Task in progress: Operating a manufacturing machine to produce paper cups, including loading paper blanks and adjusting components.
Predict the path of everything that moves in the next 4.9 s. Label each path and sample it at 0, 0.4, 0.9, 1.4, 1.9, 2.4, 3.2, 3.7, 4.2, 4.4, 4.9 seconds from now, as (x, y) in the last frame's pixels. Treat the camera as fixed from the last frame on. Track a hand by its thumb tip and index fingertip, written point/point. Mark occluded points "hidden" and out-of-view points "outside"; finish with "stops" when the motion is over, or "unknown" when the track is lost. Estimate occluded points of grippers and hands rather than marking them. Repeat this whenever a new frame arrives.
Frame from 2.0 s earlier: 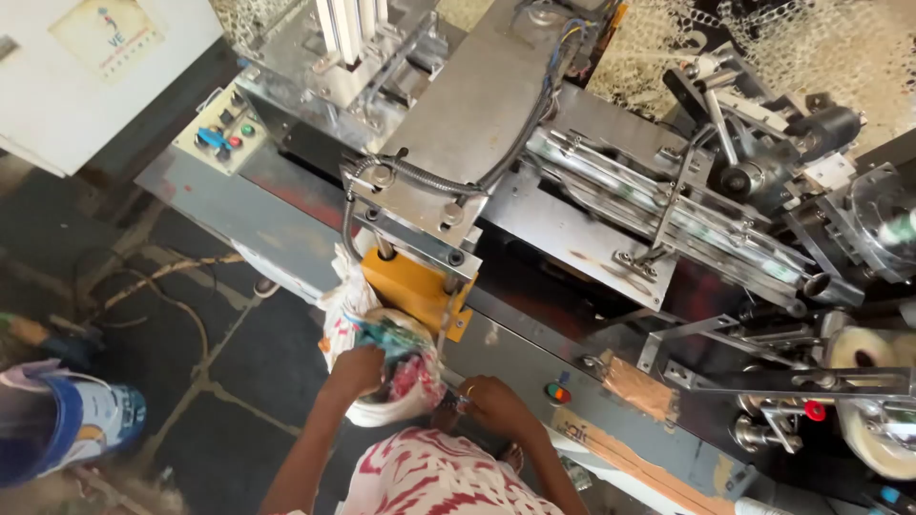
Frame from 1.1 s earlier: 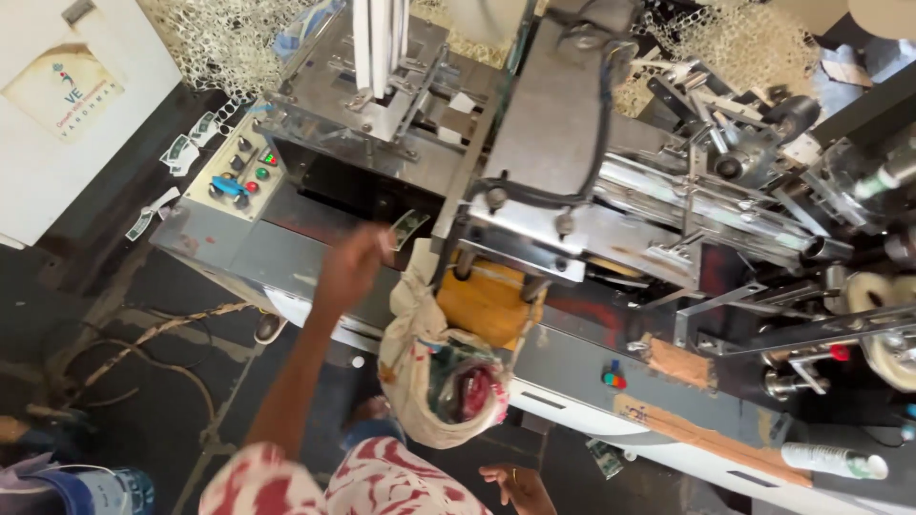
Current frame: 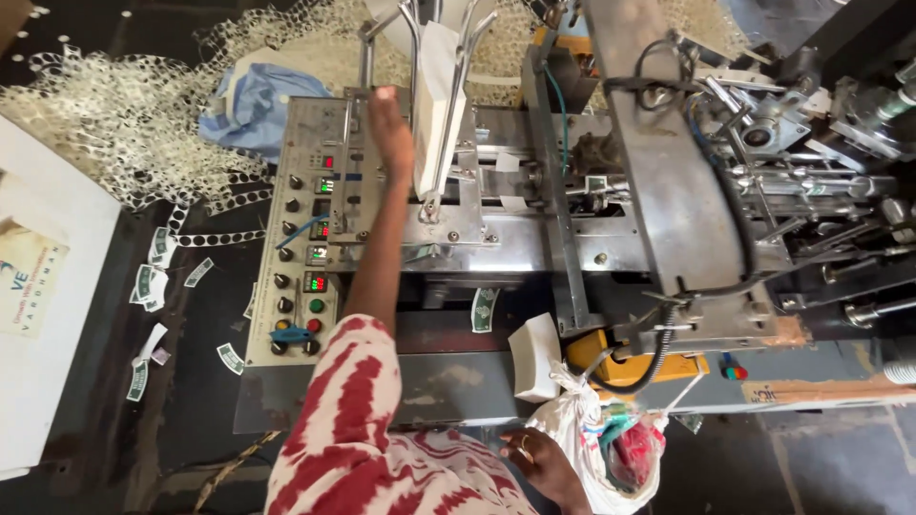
stack of white paper cup blanks: (534, 358) (534, 358) (534, 358) (534, 358) (534, 358) (534, 358) (534, 358) (568, 360) (563, 374) (525, 379) (467, 376)
left hand: (379, 93)/(387, 99) (378, 115)/(382, 122) (415, 207)/(424, 204) (418, 175)/(415, 149) (446, 161)/(446, 141) unknown
right hand: (505, 456)/(506, 445) (498, 457)/(497, 452) (499, 458)/(501, 453) (489, 449)/(492, 444) (481, 444)/(487, 437) (497, 461)/(498, 451) (556, 413)/(556, 404) (585, 396)/(578, 397) (561, 397)/(569, 405) (532, 412)/(555, 405) (471, 399)/(491, 367)

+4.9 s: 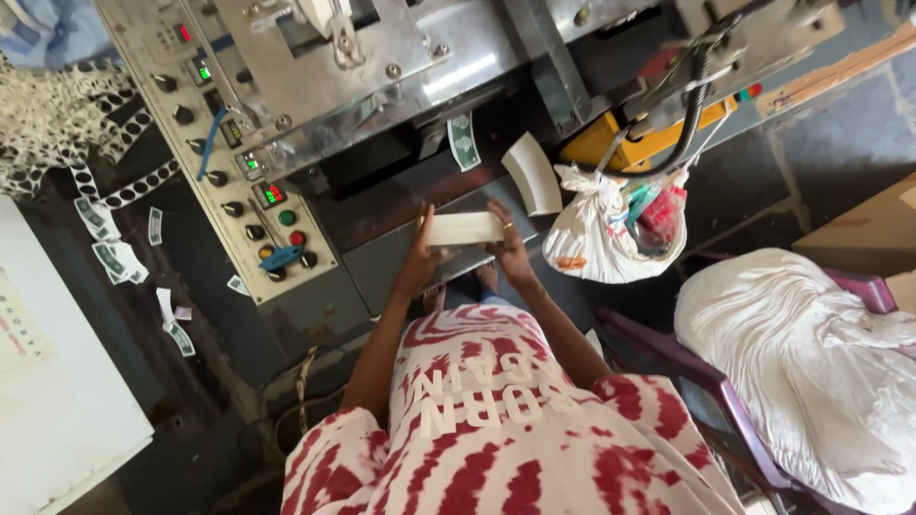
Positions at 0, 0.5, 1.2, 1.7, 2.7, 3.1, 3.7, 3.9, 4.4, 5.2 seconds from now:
stack of white paper cup blanks: (465, 229) (451, 233) (441, 245) (430, 255) (483, 383) (499, 365) (547, 367) (557, 438) outside outside
left hand: (445, 246)/(432, 208) (430, 244)/(418, 212) (422, 267)/(411, 233) (426, 268)/(412, 235) (453, 370)/(452, 364) (502, 457)/(492, 448) outside outside outside outside
right hand: (478, 247)/(486, 207) (476, 242)/(477, 206) (468, 254)/(466, 218) (451, 274)/(440, 218) (516, 373)/(473, 363) (519, 366)/(492, 352) (560, 373)/(544, 357) (578, 436)/(545, 427) outside outside

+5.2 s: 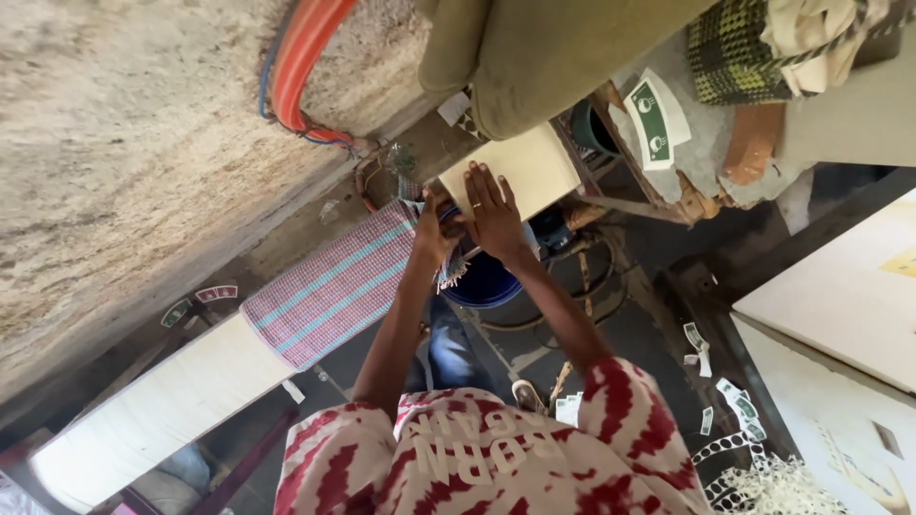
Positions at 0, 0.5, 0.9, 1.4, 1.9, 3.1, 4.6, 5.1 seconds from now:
pink checked cloth with blue stripes: (332, 283) (336, 261) (335, 259) (335, 271) (345, 261) (399, 225) hidden hidden
thick stack of cream paper cup blanks: hidden hidden hidden (422, 212) (429, 205) (570, 240) (845, 436) (841, 449)
left hand: (424, 189)/(448, 194) (392, 233)/(396, 225) (400, 219)/(411, 222) (382, 252)/(385, 248) (388, 246)/(391, 250) (499, 209)/(502, 183) (808, 400)/outside (790, 425)/(878, 449)
right hand: (458, 212)/(469, 172) (444, 227)/(443, 200) (428, 242)/(420, 226) (435, 215)/(446, 185) (421, 228)/(457, 176) (550, 266)/(608, 227) (762, 429)/(886, 485) (799, 447)/(885, 471)

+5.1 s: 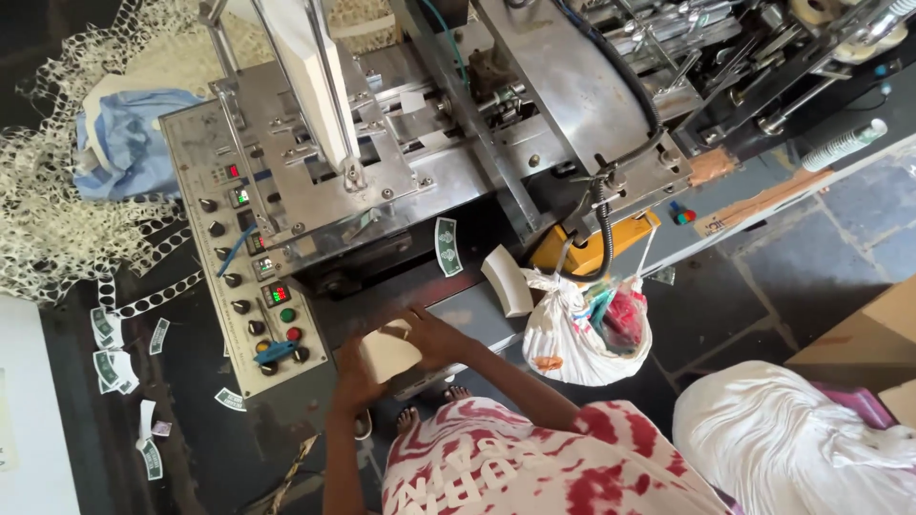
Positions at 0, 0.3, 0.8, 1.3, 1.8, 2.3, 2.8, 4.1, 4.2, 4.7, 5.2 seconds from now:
thick stack of cream paper cup blanks: (389, 352) (394, 359) (359, 337) (366, 339) (364, 338) (364, 338) (364, 338) (364, 338) (364, 338) (368, 336) (336, 348)
thin bunch of white paper cup blanks: hidden hidden hidden hidden (402, 373) (418, 358) (436, 306) (430, 311) stops
left hand: (392, 375)/(365, 334) (383, 387)/(354, 344) (346, 354)/(330, 338) (369, 368)/(354, 344) (398, 395)/(386, 369) (405, 384)/(398, 364) (434, 310)/(420, 296) (346, 354)/(344, 346) (350, 354)/(348, 346) (351, 364)/(332, 368) (321, 368)/(311, 369)
right hand: (411, 370)/(385, 331) (423, 374)/(407, 337) (379, 336)/(370, 318) (400, 349)/(379, 334) (430, 378)/(414, 354) (438, 363)/(426, 343) (453, 310)/(449, 296) (501, 306)/(512, 301) (500, 305)/(516, 303) (411, 317)/(417, 308) (354, 331)/(361, 318)

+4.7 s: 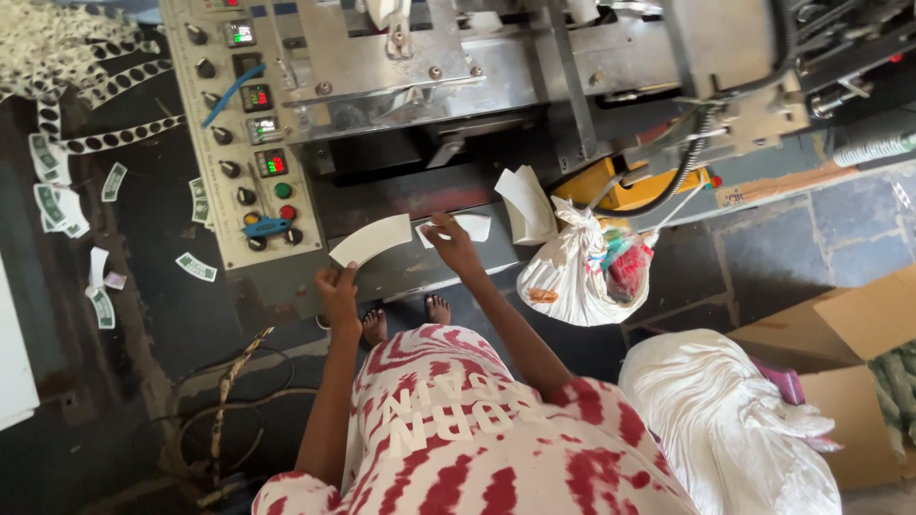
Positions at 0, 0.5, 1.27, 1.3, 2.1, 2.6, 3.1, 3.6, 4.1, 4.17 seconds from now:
thick stack of cream paper cup blanks: (371, 239) (334, 245) (328, 240) stops
thin bunch of white paper cup blanks: (455, 229) (455, 229) (455, 229) (455, 229) (455, 229) (438, 226) (426, 231) (405, 226) stops
thin bunch of white paper cup blanks: hidden hidden (378, 272) (384, 276) (407, 264) hidden hidden hidden hidden hidden
left hand: (351, 264)/(327, 264) (319, 263)/(307, 262) (370, 295)/(356, 267) (374, 297)/(362, 270) (386, 280)/(387, 266) (424, 244)/(422, 212) (410, 241)/(412, 215) (326, 258)/(306, 241) (329, 266)/(314, 245) (329, 265)/(316, 245)
right hand: (424, 228)/(430, 219) (359, 230)/(367, 218) (407, 281)/(388, 254) (409, 283)/(391, 256) (436, 267)/(420, 252) (461, 238)/(451, 205) (442, 247)/(430, 206) (588, 498)/(551, 473) (502, 407)/(497, 406) (432, 354)/(430, 352)

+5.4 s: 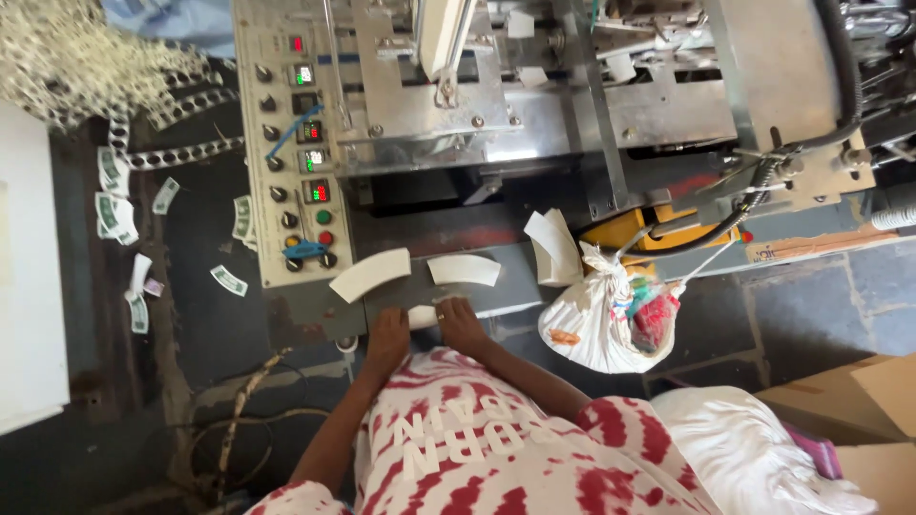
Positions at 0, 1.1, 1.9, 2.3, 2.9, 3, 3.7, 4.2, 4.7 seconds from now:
thin bunch of white paper cup blanks: (464, 269) (468, 275) (464, 283) (464, 283) (460, 280) (472, 274) (467, 282) (447, 281) (468, 278)
thin bunch of white paper cup blanks: hidden hidden (398, 291) (419, 304) hidden hidden hidden hidden hidden
left hand: (403, 332)/(403, 312) (439, 286)/(441, 253) (384, 315)/(376, 286) (403, 329)/(399, 299) (441, 281)/(441, 262) (451, 279)/(452, 259) (453, 297)/(451, 263) (383, 284)/(378, 275) (349, 290)/(339, 271)
right hand: (444, 326)/(440, 310) (477, 293)/(470, 252) (432, 297)/(417, 273) (449, 313)/(435, 287) (484, 280)/(479, 259) (491, 282)/(487, 259) (481, 296)/(480, 260) (451, 283)/(462, 261) (389, 270)/(374, 258)

